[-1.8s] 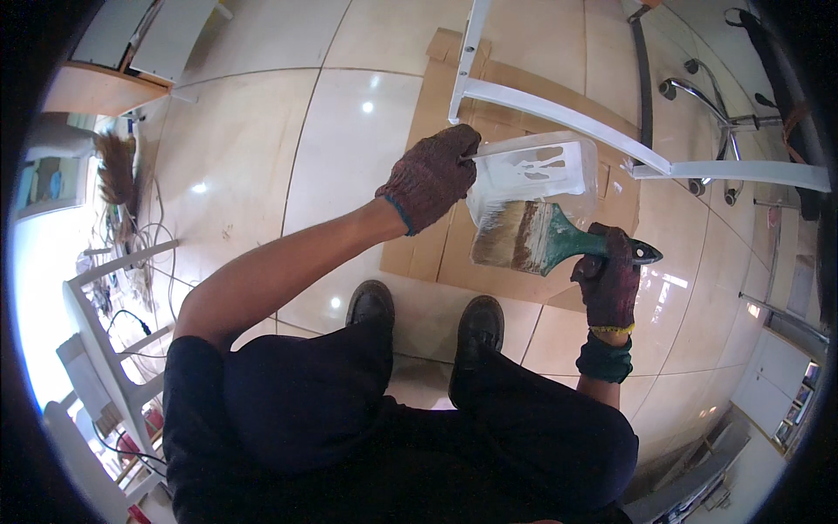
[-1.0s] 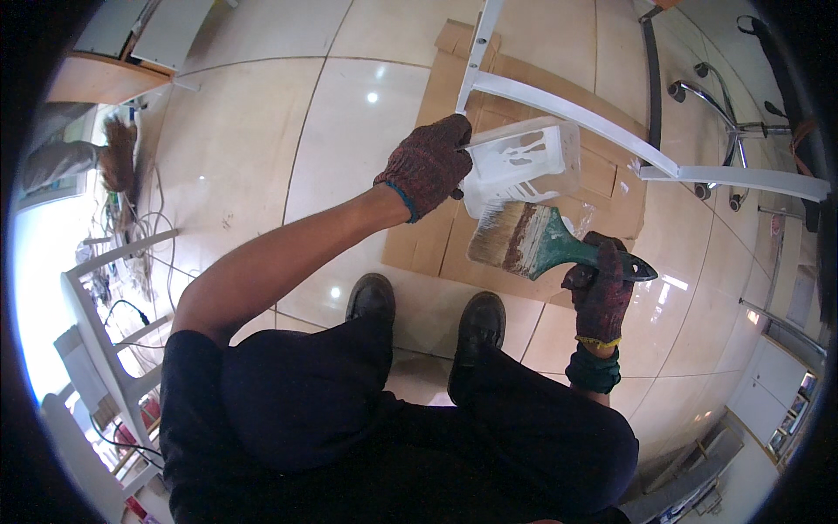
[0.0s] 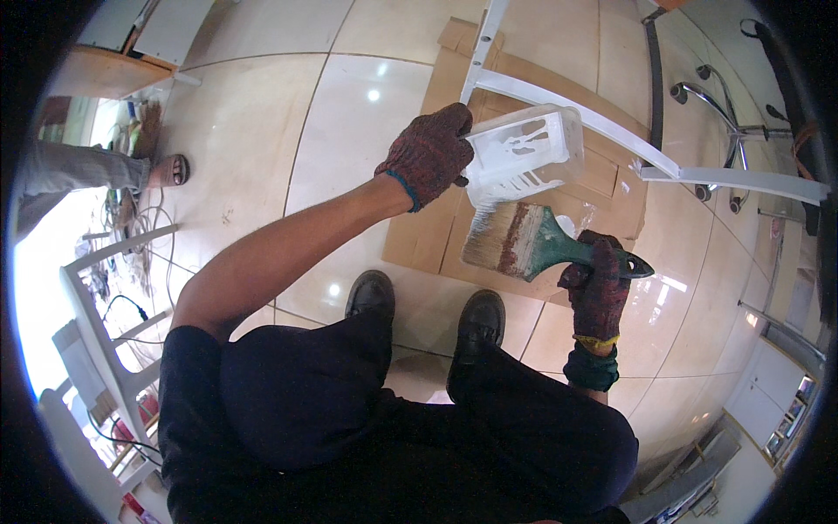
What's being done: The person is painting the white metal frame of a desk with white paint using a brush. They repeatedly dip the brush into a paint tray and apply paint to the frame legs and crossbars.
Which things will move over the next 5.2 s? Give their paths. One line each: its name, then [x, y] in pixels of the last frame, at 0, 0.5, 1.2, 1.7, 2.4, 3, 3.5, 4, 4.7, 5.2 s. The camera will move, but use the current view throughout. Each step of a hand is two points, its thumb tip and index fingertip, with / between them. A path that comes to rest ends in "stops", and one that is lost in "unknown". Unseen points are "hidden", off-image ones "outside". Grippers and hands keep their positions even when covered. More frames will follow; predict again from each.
clear plastic paint tray: [521, 156] [519, 152] [515, 162] [503, 172] [457, 174] [439, 153] [466, 144] [462, 147] [400, 154] [336, 164]
wide green-handled paintbrush: [550, 245] [558, 251] [566, 256] [556, 258] [547, 247] [564, 165] [500, 200] [507, 219] [531, 175] [531, 143]
left hand: [470, 144]/[463, 139] [460, 144]/[461, 136] [458, 151]/[457, 143] [443, 179]/[442, 162] [409, 170]/[406, 161] [397, 145]/[395, 137] [419, 146]/[414, 137] [417, 147]/[413, 140] [351, 157]/[348, 149] [296, 171]/[293, 162]
right hand: [607, 241]/[585, 240] [612, 250]/[593, 246] [622, 256]/[599, 252] [608, 257]/[589, 255] [594, 247]/[574, 237] [617, 168]/[592, 163] [549, 197]/[528, 195] [554, 208]/[536, 210] [575, 185]/[560, 178] [561, 152]/[548, 143]

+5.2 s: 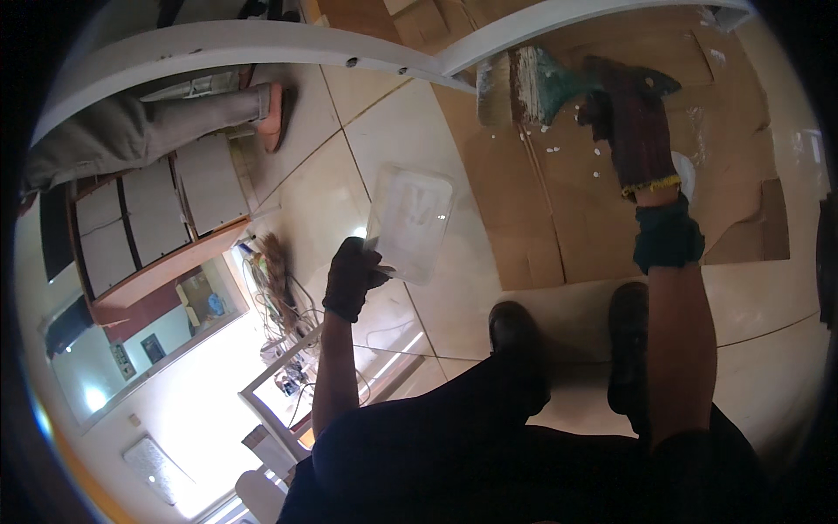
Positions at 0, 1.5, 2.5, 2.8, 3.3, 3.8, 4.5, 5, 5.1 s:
clear plastic paint tray: [410, 224] [418, 233] [422, 239] stops
wide green-handled paintbrush: [560, 85] [543, 107] [552, 90] [548, 77] [544, 77] [543, 83] [556, 85] [558, 86] [549, 81]
left hand: [377, 254]/[371, 247] [388, 264]/[384, 258] [392, 269]/[390, 266] stops
right hand: [601, 72]/[583, 67] [594, 108]/[573, 98] [583, 105]/[583, 79] [580, 96]/[577, 76] [599, 71]/[583, 72] [600, 69]/[581, 76] [610, 68]/[590, 78] stops

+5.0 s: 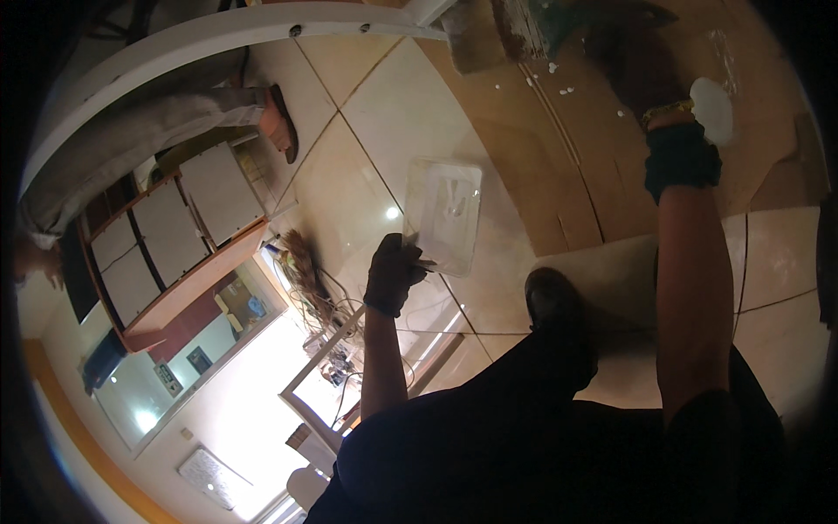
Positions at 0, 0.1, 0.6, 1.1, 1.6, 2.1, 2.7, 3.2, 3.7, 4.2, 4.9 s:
clear plastic paint tray: [443, 215] [442, 215] [442, 216] [444, 213] [444, 213] [445, 212] [442, 213] [445, 210] [451, 204] [455, 198] [475, 199]
wide green-handled paintbrush: [557, 20] [546, 15] [539, 22] [546, 32] [553, 24] [553, 23] [535, 46] [538, 45] [554, 78] [518, 84] [495, 72]
left hand: [416, 249]/[409, 249] [416, 250]/[409, 250] [416, 250]/[412, 247] [415, 247]/[414, 245] [417, 247]/[413, 244] [417, 247]/[414, 244] [418, 247]/[414, 244] [417, 246]/[415, 244] [420, 241]/[418, 237] [438, 247]/[441, 240] [453, 247]/[456, 235]
right hand: outside/[592, 6] outside [583, 37]/[579, 24] [604, 4]/[588, 18] outside/[577, 1] outside/[576, 1] [590, 31]/[566, 20] [585, 28]/[564, 18] [596, 59]/[582, 60] [564, 122]/[542, 83] [544, 104]/[513, 74]

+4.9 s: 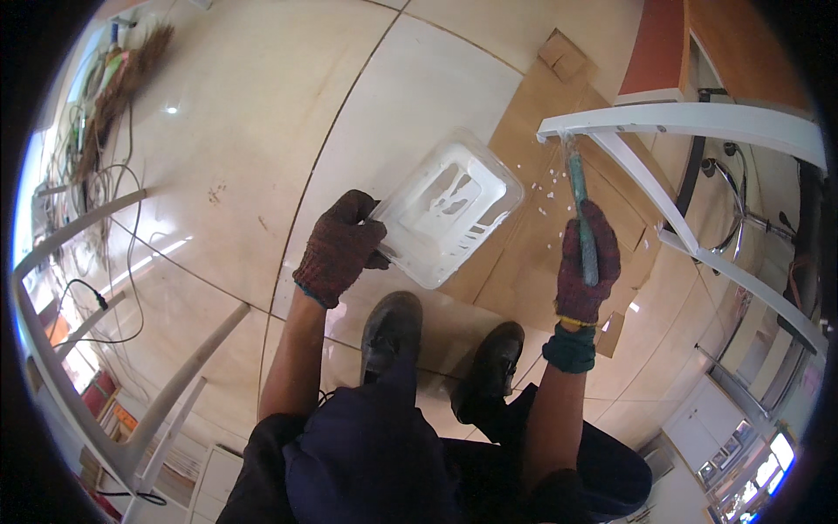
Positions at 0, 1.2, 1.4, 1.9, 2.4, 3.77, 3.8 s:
wide green-handled paintbrush: [579, 194] [601, 214] [581, 198] [580, 194] stops
right hand: [575, 228]/[592, 211] [582, 241]/[609, 226] [569, 232]/[593, 217] [565, 226]/[591, 210] [564, 219]/[588, 201] [568, 219]/[590, 200] [568, 225]/[592, 208]

